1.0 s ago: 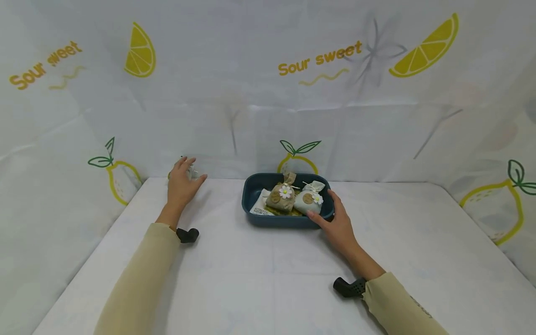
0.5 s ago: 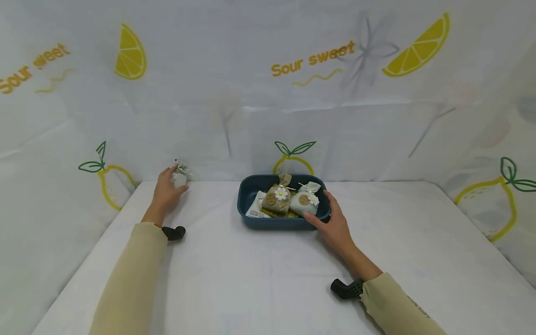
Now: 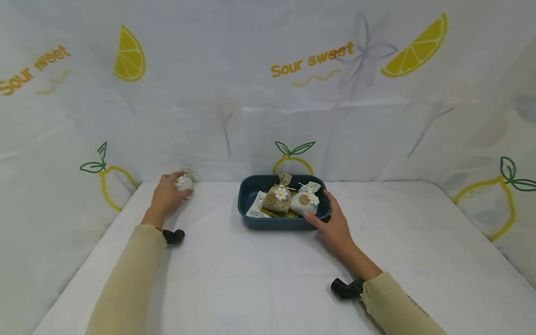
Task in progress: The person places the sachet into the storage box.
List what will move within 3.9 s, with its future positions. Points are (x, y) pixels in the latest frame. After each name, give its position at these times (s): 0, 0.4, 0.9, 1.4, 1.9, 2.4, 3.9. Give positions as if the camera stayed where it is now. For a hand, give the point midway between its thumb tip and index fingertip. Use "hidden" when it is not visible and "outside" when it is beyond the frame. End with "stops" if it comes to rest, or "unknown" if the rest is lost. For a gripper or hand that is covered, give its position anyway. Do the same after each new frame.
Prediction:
pale sachet with white flower: (184, 181) (186, 186) (208, 172) (246, 178) (263, 182) (262, 187) (259, 194)
left hand: (192, 181) (193, 185) (217, 172) (255, 175) (272, 181) (271, 186) (259, 189)

